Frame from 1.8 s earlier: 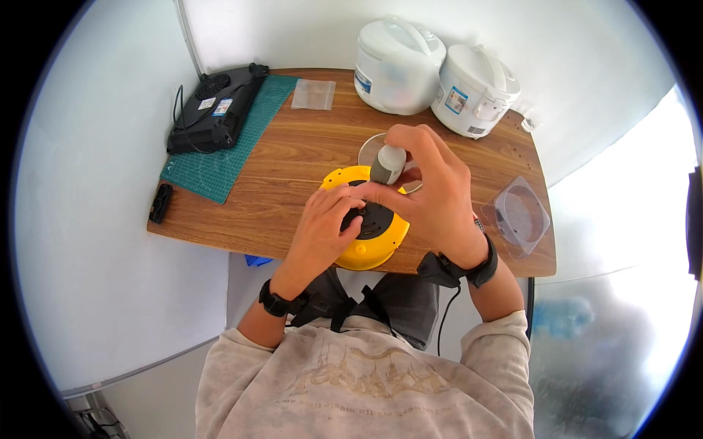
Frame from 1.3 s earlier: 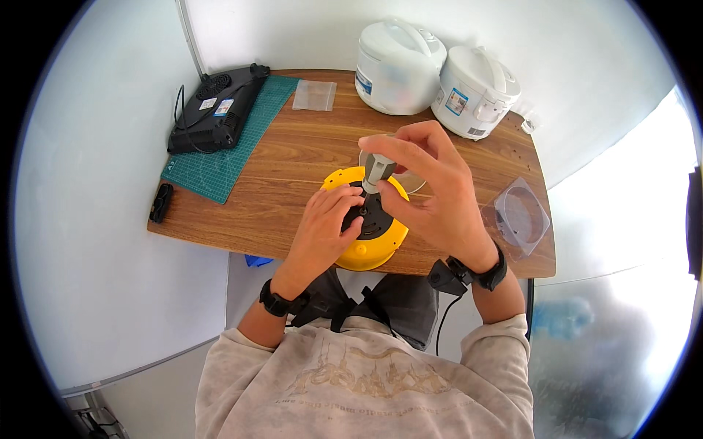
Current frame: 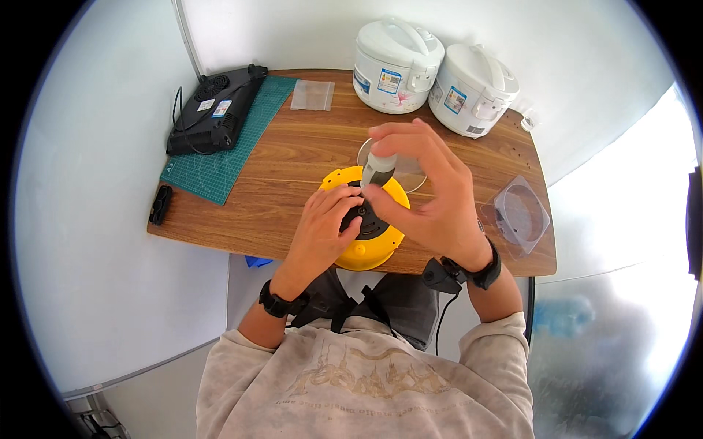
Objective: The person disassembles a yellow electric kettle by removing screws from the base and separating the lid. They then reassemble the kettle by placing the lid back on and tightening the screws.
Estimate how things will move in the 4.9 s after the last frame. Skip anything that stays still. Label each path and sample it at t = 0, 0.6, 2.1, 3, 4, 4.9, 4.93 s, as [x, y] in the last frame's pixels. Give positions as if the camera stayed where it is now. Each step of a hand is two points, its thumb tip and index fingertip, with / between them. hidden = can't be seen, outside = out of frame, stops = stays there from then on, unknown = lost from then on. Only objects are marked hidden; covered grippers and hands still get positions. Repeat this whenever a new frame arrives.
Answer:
gray-handled screwdriver: [376, 173] [393, 170] [445, 198] stops
left hand: [356, 221]/[357, 202] [356, 222]/[358, 203] [348, 210]/[350, 204] [350, 207]/[350, 202] [347, 213]/[352, 206] [355, 213]/[351, 206] [355, 213]/[352, 206]
right hand: [380, 182]/[381, 151] [387, 178]/[397, 135] [442, 200]/[466, 160] [444, 203]/[471, 165] stops

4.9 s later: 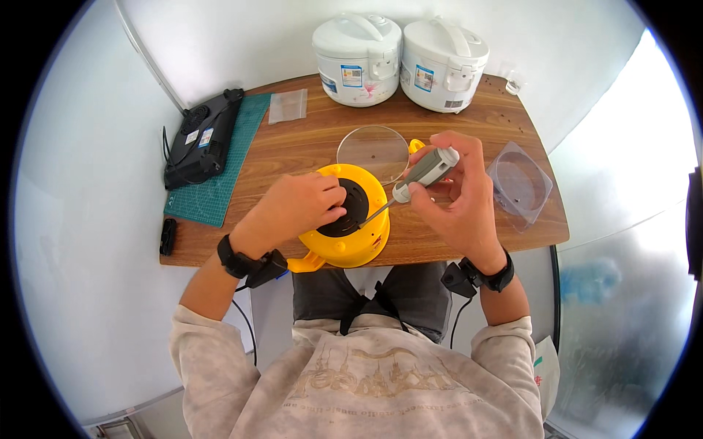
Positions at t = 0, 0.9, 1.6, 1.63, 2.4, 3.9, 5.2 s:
gray-handled screwdriver: [412, 184] [413, 185] [412, 183] [412, 183] [412, 183] [403, 183] [404, 203]
small brass nut: hidden hidden [338, 208] [338, 208] [335, 208] [252, 215] [249, 213]
left hand: [337, 212]/[332, 206] [337, 209]/[334, 202] [331, 212]/[330, 206] [330, 212]/[330, 206] [326, 215]/[328, 211] [257, 219]/[254, 213] [253, 223]/[249, 207]
right hand: [412, 188]/[432, 141] [413, 186]/[432, 142] [413, 185]/[432, 139] [413, 185]/[432, 139] [412, 184]/[433, 140] [410, 181]/[426, 137] [402, 209]/[423, 169]

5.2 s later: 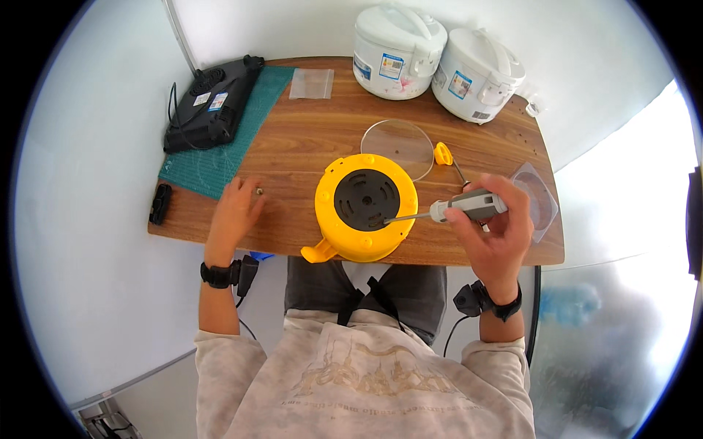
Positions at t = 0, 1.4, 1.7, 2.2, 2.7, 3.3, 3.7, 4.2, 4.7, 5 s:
gray-handled screwdriver: [448, 210] [448, 250] [447, 252] [442, 243] [441, 246] [426, 262] [425, 258] [434, 240] [434, 216] [420, 211]
round black vented base cover: [366, 200] [376, 200] [375, 198] [367, 194] [296, 144] [281, 148] stops
left hand: [259, 201]/[258, 183] [384, 231]/[400, 194] [384, 228]/[398, 194] [377, 227]/[381, 185] [310, 159]/[291, 129] [295, 151]/[270, 137] [354, 210]/[346, 160] [363, 232]/[342, 180] [374, 232]/[350, 186] [373, 233]/[349, 187]
right hand: [444, 215]/[474, 181] [465, 258]/[476, 250] [463, 258]/[469, 251] [467, 245]/[461, 243] [466, 247]/[459, 247] [436, 272]/[437, 264] [434, 265]/[432, 264] [441, 251]/[439, 247] [442, 228]/[444, 208] [429, 222]/[432, 207]

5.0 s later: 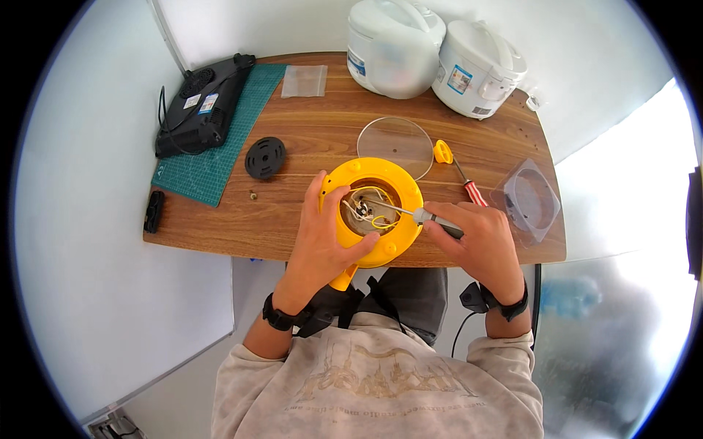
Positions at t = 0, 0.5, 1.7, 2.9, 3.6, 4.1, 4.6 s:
yellow electric kettle body: [370, 213] [364, 209] [297, 114] [289, 111] stops
gray-handled screwdriver: [421, 216] [413, 213] [404, 223] [404, 217] stops
small white washer: [450, 205] [450, 205] [450, 205] hidden [389, 155] [392, 155] [391, 142]
left hand: [372, 238]/[345, 191] [359, 230]/[341, 201] [281, 107]/[271, 99] [363, 150]/[354, 130] [353, 136]/[360, 130] [371, 138]/[373, 125] [373, 134]/[380, 125]
right hand: [430, 228]/[433, 211] [421, 225]/[423, 206] [408, 236]/[416, 222] [449, 206]/[452, 204] [393, 155]/[393, 153] [395, 155]/[397, 151] [397, 143]/[417, 134]

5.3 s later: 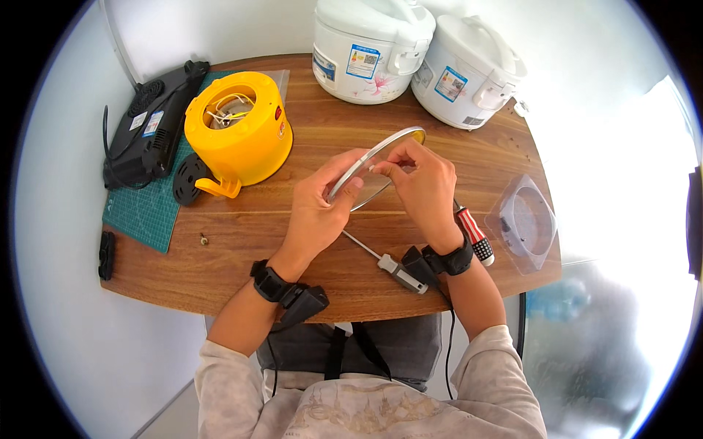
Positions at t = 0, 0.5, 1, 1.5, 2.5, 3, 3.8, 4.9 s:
round glass lid: [373, 168] [371, 165] [357, 159] [366, 165] [367, 165] [398, 191] [400, 196] [399, 199]
yellow lid knob: [418, 137] [418, 137] [418, 137] [418, 137] [468, 183] [427, 193] [434, 188] [399, 195]
small white washer: [371, 168] [369, 164] [357, 159] [364, 162] [366, 163] [400, 190] [399, 198] [399, 200]
left hand: [362, 181]/[363, 151] [356, 175]/[356, 146] [336, 154]/[324, 144] [329, 151]/[346, 141] [334, 154]/[350, 145] [366, 175]/[386, 166] [370, 183]/[383, 167] [374, 183]/[382, 172]
right hand: [376, 165]/[396, 164] [373, 163]/[395, 164] [420, 145]/[429, 134] [443, 192]/[448, 174] [474, 199]/[471, 175] [421, 214]/[427, 186] [452, 193]/[436, 179] [407, 201]/[400, 187]

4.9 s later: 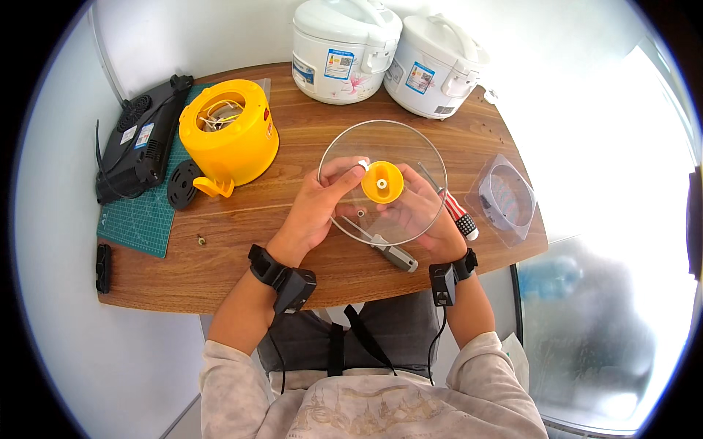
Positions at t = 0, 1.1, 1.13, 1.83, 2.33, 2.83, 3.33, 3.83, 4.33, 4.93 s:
round glass lid: [382, 183] [358, 168] [360, 169] [373, 179] [375, 180] [375, 179] [385, 173] [387, 164] [382, 159] [385, 172]
yellow lid knob: [382, 182] [357, 168] [358, 168] [370, 177] [371, 179] [371, 179] [380, 168] [379, 158] [374, 157] [385, 173]
small white washer: [382, 183] [358, 168] [360, 169] [373, 179] [375, 181] hidden hidden hidden [382, 159] [385, 172]
small silver screw: hidden hidden hidden [375, 178] [377, 182] [376, 178] [384, 171] [383, 165] [382, 159] [386, 172]
left hand: [358, 169]/[364, 160] [338, 159]/[342, 152] [339, 159]/[343, 152] [354, 169]/[356, 160] [355, 169]/[359, 162] [357, 169]/[360, 162] [363, 175]/[368, 157] [365, 193]/[373, 154] [361, 190]/[367, 147] [374, 189]/[372, 150]
right hand: [390, 183]/[382, 173] [419, 218]/[420, 212] [419, 219]/[420, 212] [380, 182]/[383, 179] [382, 185]/[386, 181] [381, 180]/[388, 175] [389, 171]/[406, 167] [386, 171]/[390, 162] [394, 161]/[431, 132] [385, 170]/[405, 157]

